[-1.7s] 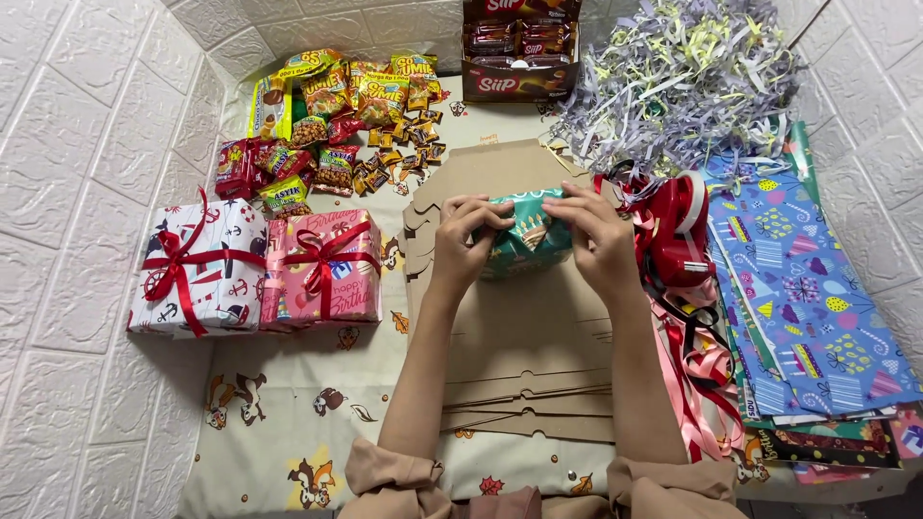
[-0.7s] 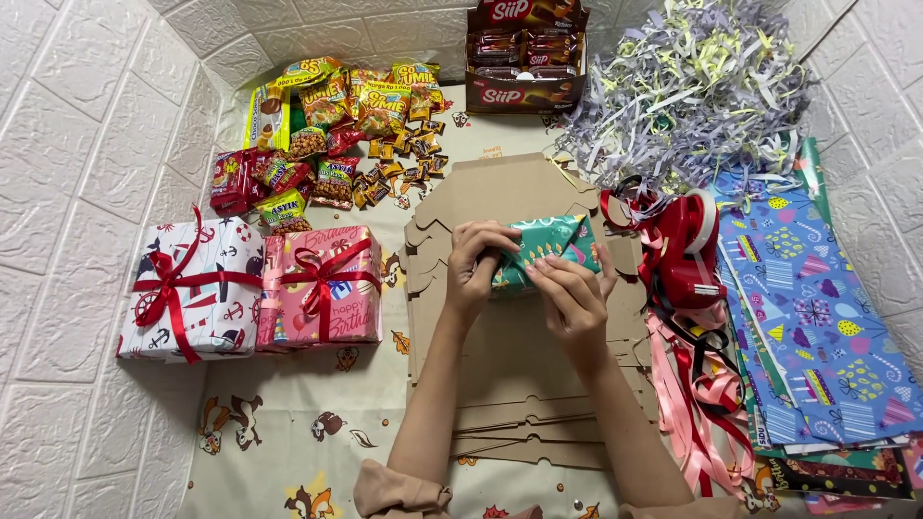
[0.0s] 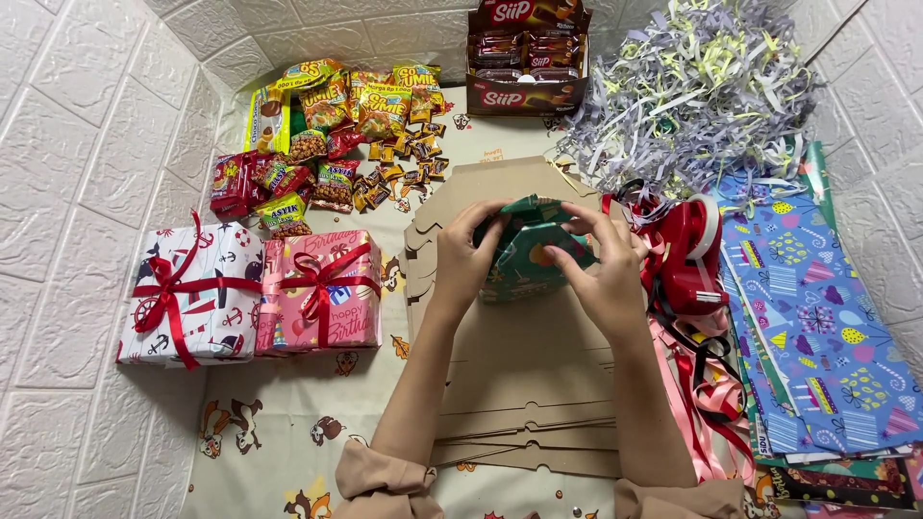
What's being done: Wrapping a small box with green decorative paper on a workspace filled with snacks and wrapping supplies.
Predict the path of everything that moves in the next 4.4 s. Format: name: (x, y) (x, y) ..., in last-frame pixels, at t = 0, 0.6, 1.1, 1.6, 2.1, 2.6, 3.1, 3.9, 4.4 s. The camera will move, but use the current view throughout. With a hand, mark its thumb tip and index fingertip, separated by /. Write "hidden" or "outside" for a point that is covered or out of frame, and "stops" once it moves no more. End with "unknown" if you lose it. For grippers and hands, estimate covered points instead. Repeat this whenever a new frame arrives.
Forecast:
small box wrapped in green paper: (534, 251) (545, 265) (538, 272) (540, 273) (537, 270) (533, 268) (534, 255) (531, 245) (537, 266)
left hand: (505, 217)/(516, 204) (519, 249)/(534, 259) (530, 308)/(550, 279) (540, 310)/(547, 285) (540, 303)/(538, 288) (533, 287)/(512, 253) (529, 262)/(506, 241) (533, 320)/(523, 265) (520, 274)/(510, 243)
right hand: (549, 248)/(568, 206) (560, 291)/(551, 296) (557, 293)/(552, 301) (558, 295)/(554, 295) (555, 289)/(565, 250) (537, 253)/(539, 242) (535, 230)/(543, 209) (527, 300)/(579, 234) (562, 269)/(586, 215)

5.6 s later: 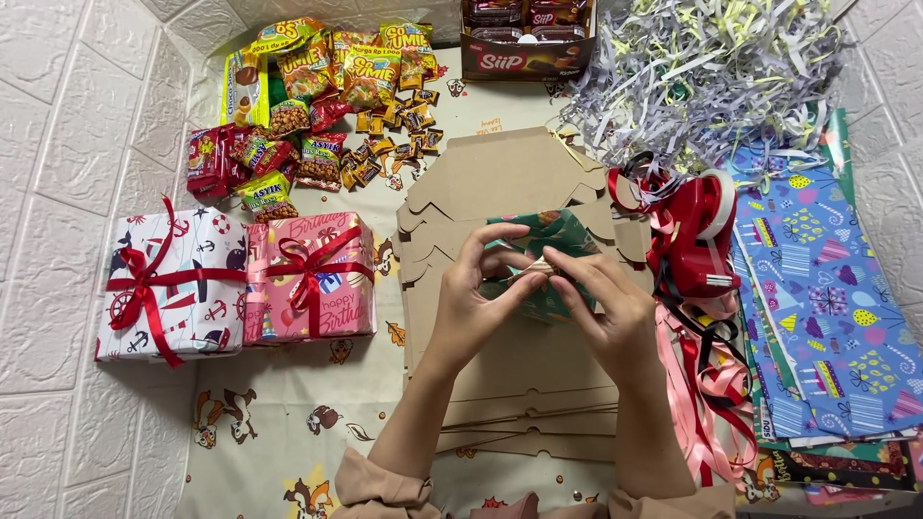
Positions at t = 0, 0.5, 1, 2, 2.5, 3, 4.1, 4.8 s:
left hand: (542, 277)/(525, 229) (541, 277)/(517, 231) (538, 281)/(538, 250) (539, 281)/(517, 244) (541, 281)/(529, 251) (539, 280)/(528, 262) (515, 258)/(500, 207) (516, 258)/(519, 231)
right hand: (553, 274)/(546, 253) (551, 278)/(547, 251) (546, 283)/(543, 271) (557, 269)/(551, 264) (553, 273)/(543, 266) (549, 282)/(546, 272) (541, 243)/(556, 241) (563, 246)/(546, 215)

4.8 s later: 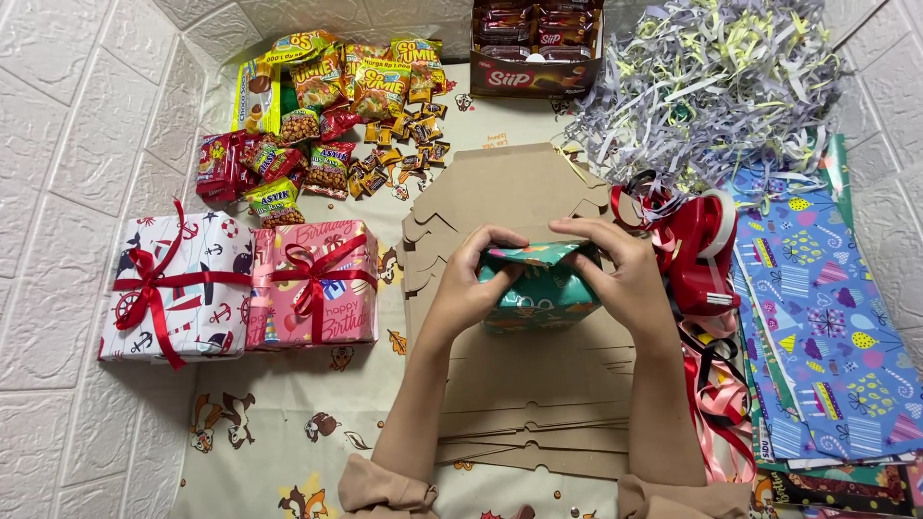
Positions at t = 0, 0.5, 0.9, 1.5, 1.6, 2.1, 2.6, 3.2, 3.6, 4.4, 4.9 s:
left hand: (522, 270)/(526, 244) (516, 282)/(523, 271) (526, 278)/(528, 284) (520, 281)/(527, 288) (521, 281)/(529, 286) (506, 296)/(511, 271) (505, 289)/(509, 287) (535, 316)/(538, 306) (531, 315)/(530, 306) (527, 313)/(524, 297) (524, 314)/(527, 308)
right hand: (568, 260)/(552, 229) (567, 265)/(546, 262) (566, 285)/(542, 277) (539, 320)/(524, 299) (544, 320)/(526, 302) (544, 315)/(525, 302) (541, 314)/(525, 306) (542, 317)/(545, 320) (540, 323)/(535, 307) (537, 307)/(538, 310) (553, 316)/(547, 307)

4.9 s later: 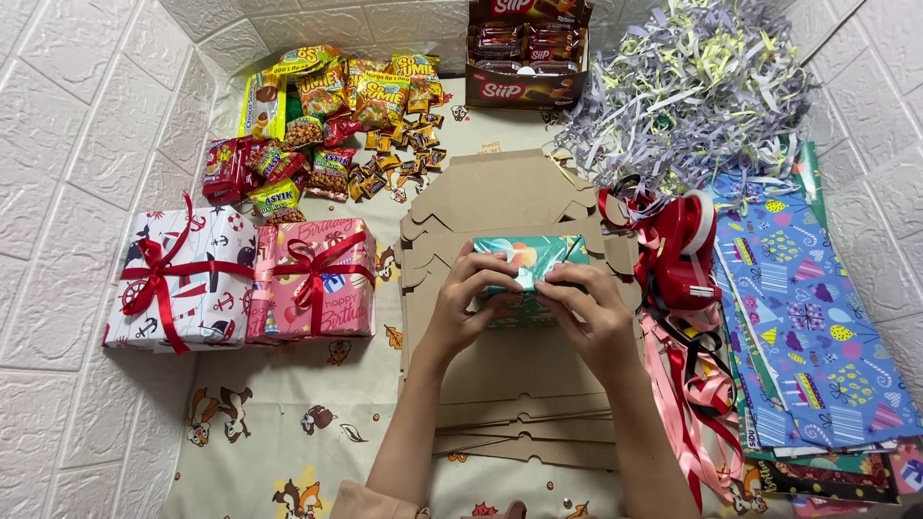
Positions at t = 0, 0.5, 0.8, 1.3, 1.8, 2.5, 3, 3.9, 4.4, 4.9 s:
small box wrapped in green paper: (528, 277) (530, 276) (531, 275) (536, 269) (537, 257) (534, 257) (534, 257) (532, 258) stops
piece of clear tape: hidden hidden hidden hidden hidden hidden (692, 314) (552, 275) (527, 274) hidden
right hand: (542, 294)/(536, 284) (541, 297)/(535, 294) (541, 297)/(538, 293) (702, 259)/(717, 254) (693, 269)/(692, 281) (704, 299)/(703, 307) (708, 313)/(701, 321) (569, 276)/(568, 278) (535, 272)/(534, 275) (527, 269)/(557, 223)

